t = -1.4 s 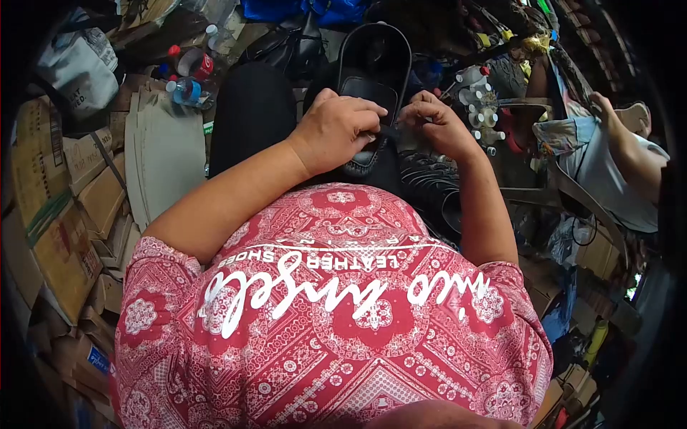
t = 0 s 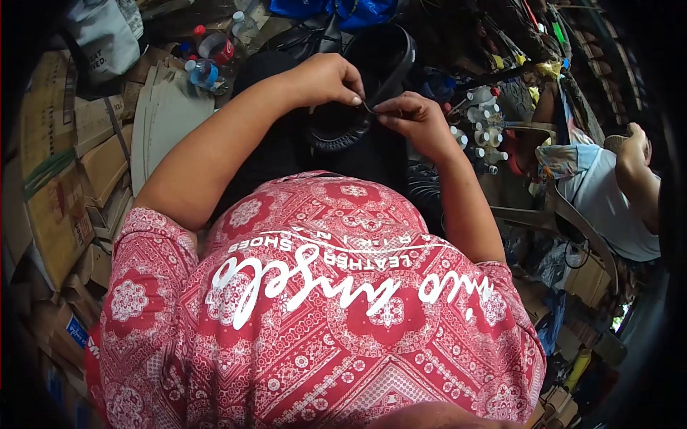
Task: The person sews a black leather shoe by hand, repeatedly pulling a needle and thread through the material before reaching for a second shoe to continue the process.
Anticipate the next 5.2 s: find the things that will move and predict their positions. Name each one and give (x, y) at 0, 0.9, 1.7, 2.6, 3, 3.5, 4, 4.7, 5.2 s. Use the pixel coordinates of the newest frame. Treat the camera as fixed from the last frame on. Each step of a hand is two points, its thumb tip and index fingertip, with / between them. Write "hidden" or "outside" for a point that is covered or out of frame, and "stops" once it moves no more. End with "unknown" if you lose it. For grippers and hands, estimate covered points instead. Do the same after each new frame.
black leather shoe: (365, 86) (346, 82) (357, 80) (366, 81) (364, 83) (366, 82) (362, 87) (368, 87) (362, 84)
needle and thread: (367, 106) (355, 100) (366, 95) (373, 100) (366, 108) (365, 100) (335, 106) (368, 100) (366, 88)
left hand: (356, 103)/(358, 97) (324, 101)/(333, 95) (339, 100)/(353, 95) (361, 104)/(361, 91) (354, 109)/(356, 104) (347, 106)/(351, 103) (261, 120)/(261, 118) (355, 90)/(360, 66) (368, 98)/(348, 88)
right hand: (382, 120)/(377, 110) (384, 100)/(370, 97) (388, 107)/(374, 98) (382, 110)/(379, 99) (374, 117)/(379, 112) (391, 108)/(384, 103) (441, 127)/(443, 122) (394, 87)/(401, 78) (371, 89)/(394, 77)

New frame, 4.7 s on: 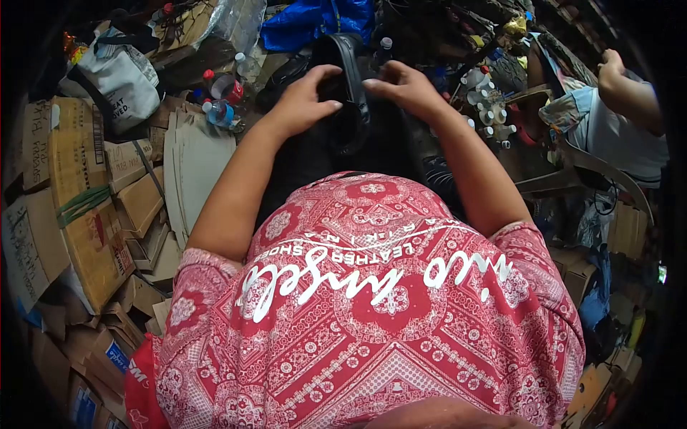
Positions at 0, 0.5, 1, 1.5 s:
needle and thread: (349, 104) (350, 96) (336, 99) (315, 116)
left hand: (335, 98)/(335, 78) (352, 103)/(334, 100) (314, 100)/(310, 92) (282, 132)/(268, 137)
right hand: (364, 85)/(375, 77) (355, 96)/(375, 81) (351, 103)/(352, 85) (365, 105)/(358, 89)

